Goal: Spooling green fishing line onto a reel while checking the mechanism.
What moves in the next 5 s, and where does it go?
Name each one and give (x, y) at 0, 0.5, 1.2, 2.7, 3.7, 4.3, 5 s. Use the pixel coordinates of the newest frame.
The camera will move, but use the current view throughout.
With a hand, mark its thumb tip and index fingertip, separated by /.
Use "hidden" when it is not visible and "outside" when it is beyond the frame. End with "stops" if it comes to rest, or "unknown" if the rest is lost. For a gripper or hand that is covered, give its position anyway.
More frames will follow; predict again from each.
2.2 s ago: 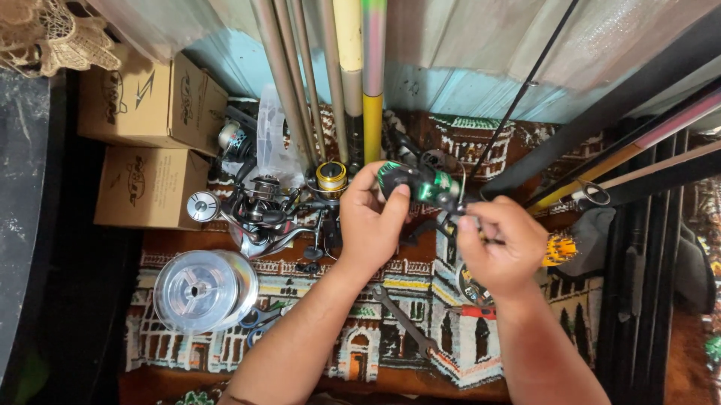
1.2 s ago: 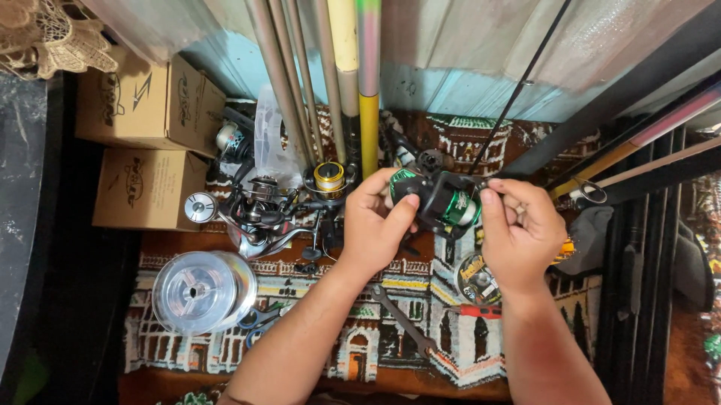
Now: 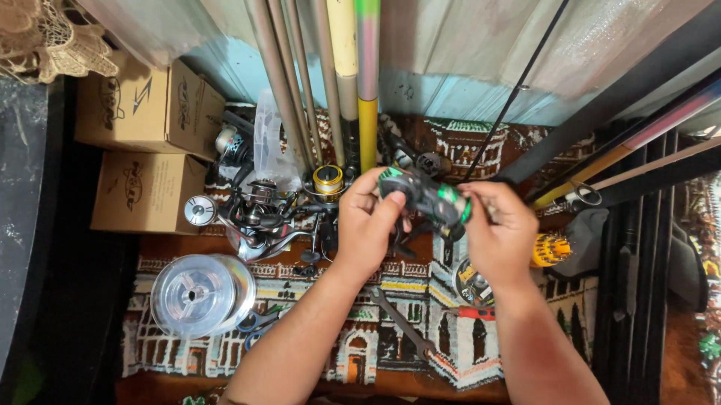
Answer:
black and green fishing reel: (426, 198) (415, 188) (409, 184) (416, 194) (407, 186) (431, 205) (407, 187)
left hand: (400, 194)/(404, 175) (398, 190)/(395, 170) (386, 184)/(390, 172) (389, 184)/(398, 177) (378, 179)/(384, 172) (403, 196)/(410, 183) (378, 180)/(385, 177)
right hand: (463, 192)/(455, 185) (457, 212)/(459, 205) (436, 220)/(440, 220) (469, 202)/(455, 200) (431, 223)/(436, 217) (487, 195)/(479, 190) (436, 218)/(444, 211)

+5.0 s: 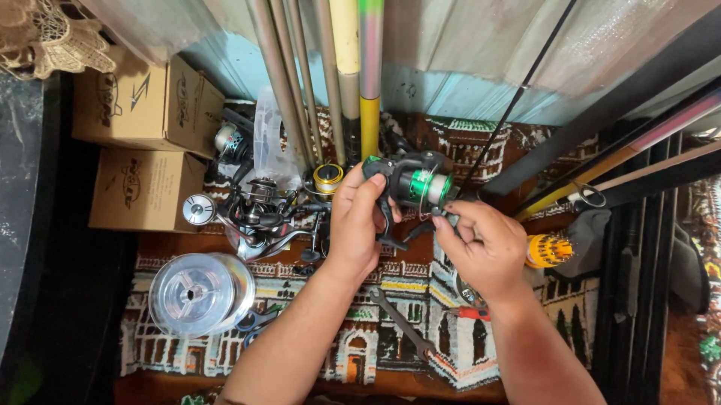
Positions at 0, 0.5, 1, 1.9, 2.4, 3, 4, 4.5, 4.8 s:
black and green fishing reel: (409, 183) (419, 187) (431, 200) (432, 201) (412, 182) (415, 189) (411, 184) (433, 201) (413, 186)
left hand: (380, 177)/(387, 173) (406, 188)/(403, 171) (404, 192)/(411, 181) (406, 197)/(411, 182) (392, 182)/(393, 168) (388, 183)/(395, 172) (383, 183)/(390, 169) (412, 203)/(412, 182) (386, 182)/(392, 172)
right hand: (438, 215)/(446, 208) (469, 208)/(469, 202) (487, 190)/(477, 185) (484, 193)/(480, 187) (436, 227)/(439, 221) (454, 211)/(453, 200) (441, 221)/(444, 224) (487, 194)/(489, 182) (451, 210)/(446, 206)

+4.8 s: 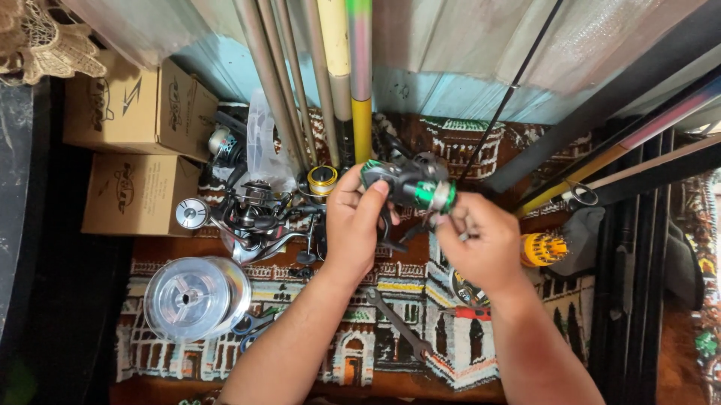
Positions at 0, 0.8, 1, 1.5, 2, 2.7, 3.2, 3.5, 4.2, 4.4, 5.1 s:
black and green fishing reel: (408, 187) (402, 180) (418, 189) (406, 186) (432, 205) (412, 188) (418, 197) (411, 189) (404, 181) (422, 196) (416, 189)
left hand: (381, 184)/(386, 173) (379, 179)/(383, 168) (402, 192)/(399, 174) (381, 182)/(387, 174) (411, 203)/(412, 185) (389, 181)/(394, 172) (392, 187)/(397, 177) (390, 187)/(390, 171) (377, 181)/(382, 173) (404, 196)/(402, 178) (401, 189)/(401, 173)
right hand: (446, 211)/(441, 206) (425, 221)/(430, 215) (459, 208)/(463, 209) (449, 212)/(437, 212) (487, 199)/(484, 195) (438, 220)/(443, 222) (463, 199)/(452, 194) (434, 221)/(439, 224) (432, 219)/(430, 214) (470, 202)/(474, 200) (459, 209)/(462, 210)

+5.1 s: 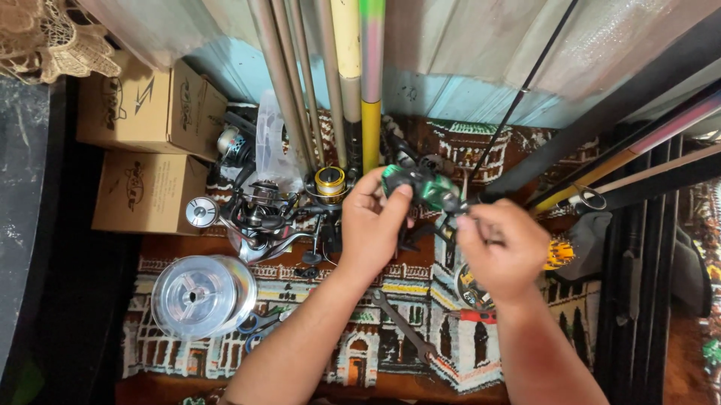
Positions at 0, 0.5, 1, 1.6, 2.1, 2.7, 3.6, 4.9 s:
black and green fishing reel: (421, 189) (408, 182) (433, 201) (413, 185) (431, 200) (411, 182) (410, 181) (434, 200)
left hand: (406, 189)/(406, 174) (383, 177)/(389, 170) (408, 196)/(412, 182) (391, 186)/(392, 171) (412, 199)/(410, 178) (386, 180)/(389, 169) (384, 179)/(388, 168) (414, 197)/(414, 181)
right hand: (464, 210)/(467, 211) (441, 217)/(443, 208) (481, 193)/(478, 185) (438, 222)/(442, 219) (486, 198)/(487, 192) (437, 220)/(438, 215) (439, 212)/(439, 212) (486, 189)/(488, 182)

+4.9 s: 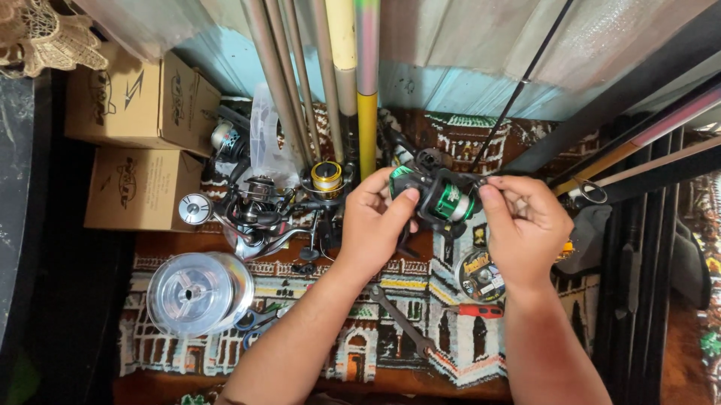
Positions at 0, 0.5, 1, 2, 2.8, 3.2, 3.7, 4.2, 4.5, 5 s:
black and green fishing reel: (434, 197) (413, 182) (416, 187) (413, 183) (435, 202) (408, 180) (437, 204) (408, 177) (433, 198) (412, 180)
left hand: (413, 194)/(414, 178) (393, 179)/(393, 165) (391, 181)/(397, 167) (385, 179)/(390, 167) (415, 200)/(415, 180) (381, 175)/(385, 165) (416, 199)/(418, 181) (386, 175)/(387, 162) (415, 199)/(414, 178) (396, 179)/(394, 163)
right hand: (487, 185)/(488, 179) (442, 214)/(444, 216) (462, 197)/(454, 196) (440, 216)/(446, 217) (488, 192)/(485, 188) (438, 219)/(432, 219) (490, 195)/(490, 203) (436, 215)/(437, 210) (484, 188)/(487, 183) (452, 204)/(450, 203)

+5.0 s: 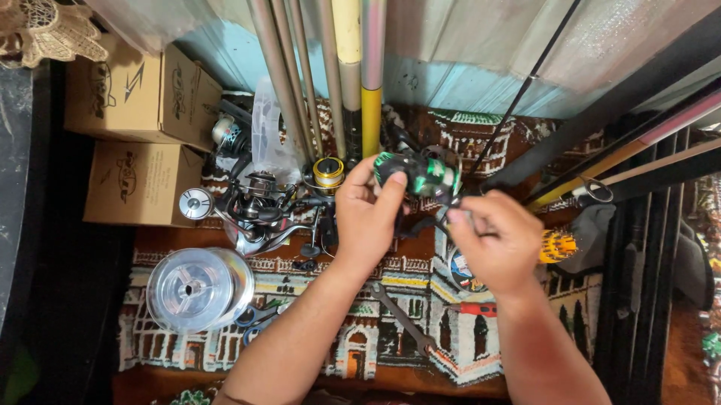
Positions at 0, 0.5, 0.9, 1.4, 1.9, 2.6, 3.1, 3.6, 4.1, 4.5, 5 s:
black and green fishing reel: (417, 178) (421, 184) (418, 178) (415, 176) (422, 182) (430, 190) (423, 181) (408, 170) (428, 187) (419, 177) (408, 171)
left hand: (401, 177)/(399, 161) (399, 179)/(404, 165) (398, 176)/(400, 165) (397, 175)/(396, 161) (396, 176)/(401, 165) (406, 181)/(412, 172) (405, 179)/(407, 169) (382, 168)/(387, 159) (406, 180)/(411, 165) (400, 176)/(401, 161) (384, 169)/(389, 160)
right hand: (458, 203)/(455, 202) (466, 194)/(467, 176) (446, 215)/(454, 204) (448, 215)/(452, 205) (468, 194)/(455, 192) (479, 184)/(469, 179) (478, 199)/(471, 200) (440, 204)/(439, 201) (477, 178)/(472, 173) (460, 205)/(456, 208) (439, 210)/(440, 202)

